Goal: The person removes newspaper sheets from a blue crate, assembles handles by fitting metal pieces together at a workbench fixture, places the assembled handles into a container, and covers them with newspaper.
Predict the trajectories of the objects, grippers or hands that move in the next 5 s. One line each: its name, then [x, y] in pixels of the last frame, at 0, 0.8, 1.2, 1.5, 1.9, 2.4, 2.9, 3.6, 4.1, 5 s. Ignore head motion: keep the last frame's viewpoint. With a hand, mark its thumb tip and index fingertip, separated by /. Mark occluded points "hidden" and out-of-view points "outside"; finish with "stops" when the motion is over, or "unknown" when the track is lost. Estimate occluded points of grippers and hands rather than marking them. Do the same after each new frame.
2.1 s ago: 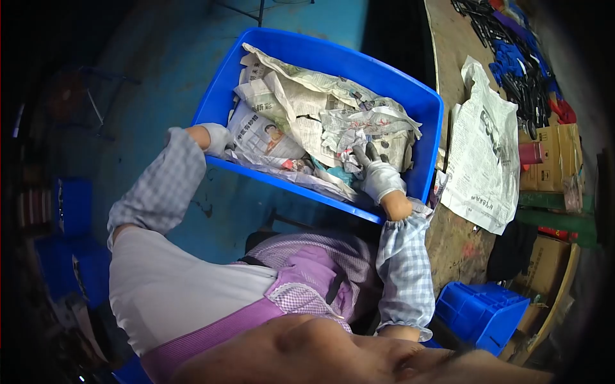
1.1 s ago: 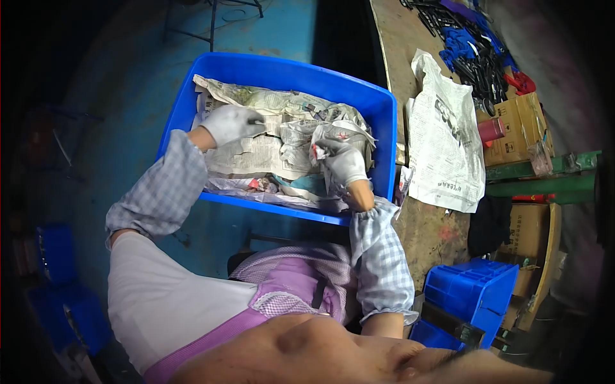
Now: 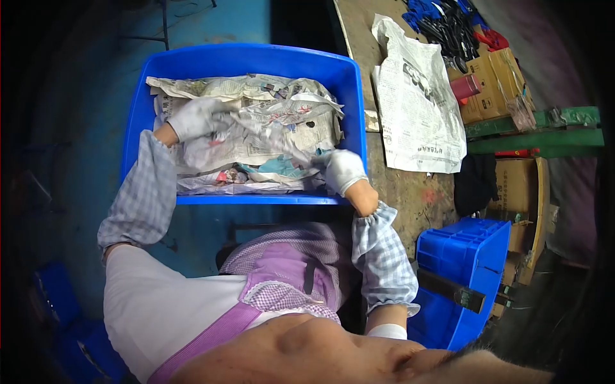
large newspaper sheet: [252, 108] [235, 105] [235, 100] [237, 106] [234, 104] [232, 105] [227, 123] [237, 126] [234, 123] [254, 129]
crumpled newspaper strip: [269, 134] [261, 133] [252, 138] [250, 141] [249, 137] [243, 129] [249, 171] [252, 166] stops
left hand: [226, 128]/[233, 112] [241, 131]/[246, 111] [222, 96]/[217, 79] [224, 95]/[218, 88] [219, 92]/[216, 85] [220, 92]/[214, 84] [217, 97]/[216, 86] [236, 114]/[221, 86] unknown
right hand: [324, 167]/[313, 160] [279, 137]/[271, 106] [279, 154]/[270, 123] [290, 141]/[279, 129] [275, 150]/[273, 124] [263, 135]/[266, 130] [274, 172]/[265, 168] [291, 123]/[294, 112] [279, 115]/[287, 96] [300, 129]/[299, 103]

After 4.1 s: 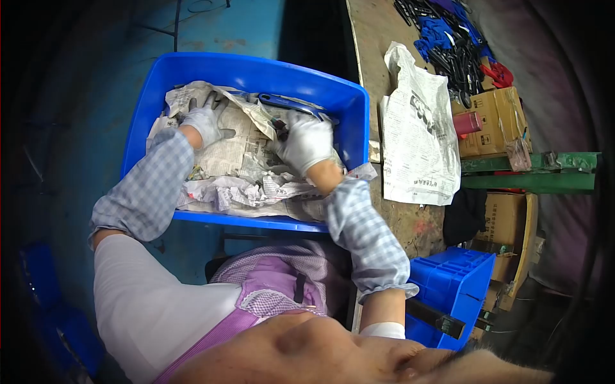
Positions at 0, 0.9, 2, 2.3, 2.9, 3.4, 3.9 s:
large newspaper sheet: [240, 142] [257, 149] [255, 124] [263, 145] [248, 137] stops
dark forked metal handle: hidden hidden hidden [471, 348] [470, 336] [413, 325] [412, 307]
right hand: [286, 139]/[296, 120] [303, 153]/[305, 126] [352, 272]/[352, 262] [445, 372]/[446, 363] [470, 344]/[480, 341] [405, 319]/[410, 317] [405, 315]/[411, 309]

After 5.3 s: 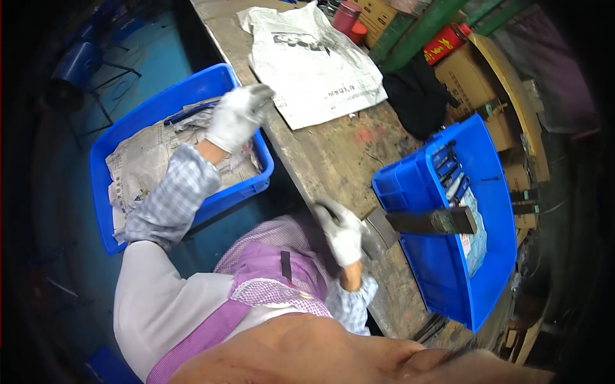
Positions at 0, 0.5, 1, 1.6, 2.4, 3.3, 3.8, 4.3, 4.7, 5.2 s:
left hand: [271, 104]/[271, 93] [366, 192]/[387, 200] [337, 226]/[359, 229] [345, 235]/[359, 237] [356, 250]/[369, 247] [186, 297]/[168, 300] [157, 277]/[146, 278] [140, 266]/[135, 265] [127, 267]/[125, 263] [115, 264]/[116, 258]
right hand: [317, 211]/[318, 201] [383, 205]/[370, 193] [390, 225]/[383, 220] [362, 235]/[357, 231] [379, 247]/[380, 244] [395, 254]/[396, 254] stops

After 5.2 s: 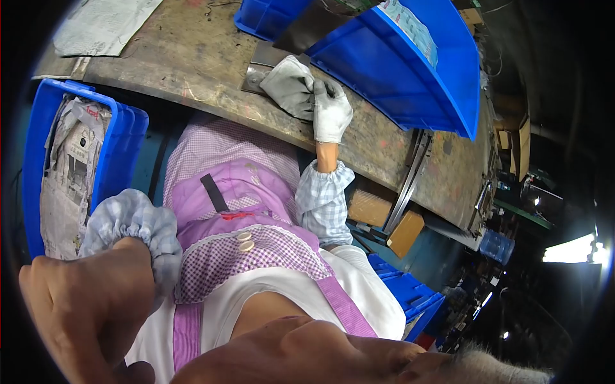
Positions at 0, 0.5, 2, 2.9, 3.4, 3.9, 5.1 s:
right hand: [316, 81]/[322, 82] [325, 94]/[329, 92] [369, 130]/[369, 128] [351, 155]/[358, 146] [321, 154]/[329, 145] [332, 163]/[344, 153] outside

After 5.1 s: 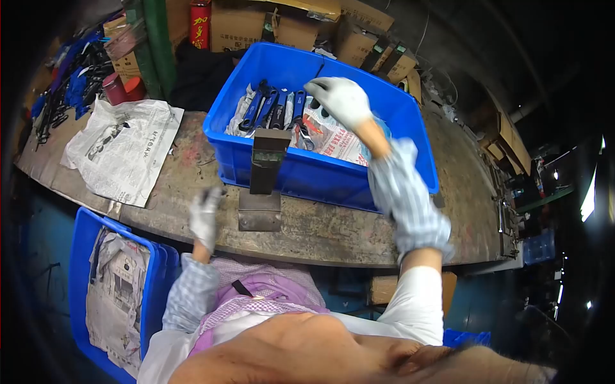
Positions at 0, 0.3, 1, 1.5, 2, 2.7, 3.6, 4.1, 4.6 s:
dark forked metal handle: [298, 109] [302, 117] [230, 231] [223, 244] [232, 238] [289, 245] [272, 181] [264, 179] [198, 286]
left hand: [219, 188]/[221, 187] [235, 190]/[230, 182] [237, 218]/[230, 207] [241, 216]/[231, 205] [241, 220]/[229, 209] [212, 225]/[208, 212] [255, 220]/[235, 222] [252, 220]/[235, 219] [199, 271]/[208, 260]
right hand: [306, 89]/[310, 95] [298, 111]/[308, 118] [224, 255]/[230, 249] [230, 255]/[235, 247] [227, 263]/[234, 256] [270, 249]/[265, 249] [274, 229]/[277, 215] [268, 224]/[277, 212] [199, 256]/[183, 257]

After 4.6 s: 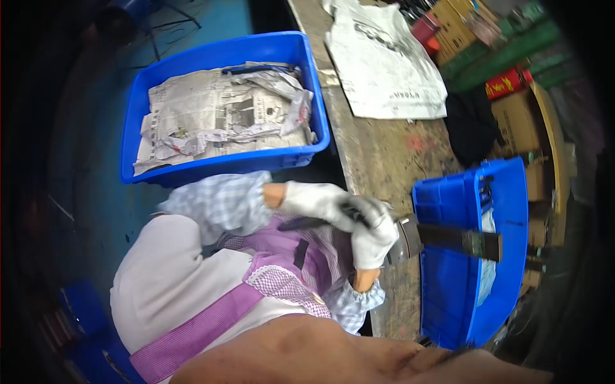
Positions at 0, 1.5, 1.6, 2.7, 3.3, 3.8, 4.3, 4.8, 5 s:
dark forked metal handle: hidden [482, 201] [482, 202] [440, 234] [269, 138] [268, 82] hidden hidden hidden
dark forked metal handle: hidden hidden hidden hidden hidden hidden [466, 206] [513, 258] [470, 337]
left hand: [350, 223]/[353, 220] [401, 238]/[416, 234] [401, 244]/[416, 241] [397, 243]/[388, 226] [289, 110]/[285, 127] [285, 105]/[280, 95] [352, 122]/[347, 122] [407, 217]/[414, 216] [442, 295]/[465, 296]
right hand: [364, 215]/[359, 201] [494, 219]/[492, 210] [497, 218]/[496, 212] [408, 257]/[421, 249] [400, 238]/[404, 227] [448, 297]/[443, 293] [484, 204]/[479, 189] [512, 278]/[518, 277] [459, 342]/[465, 338]

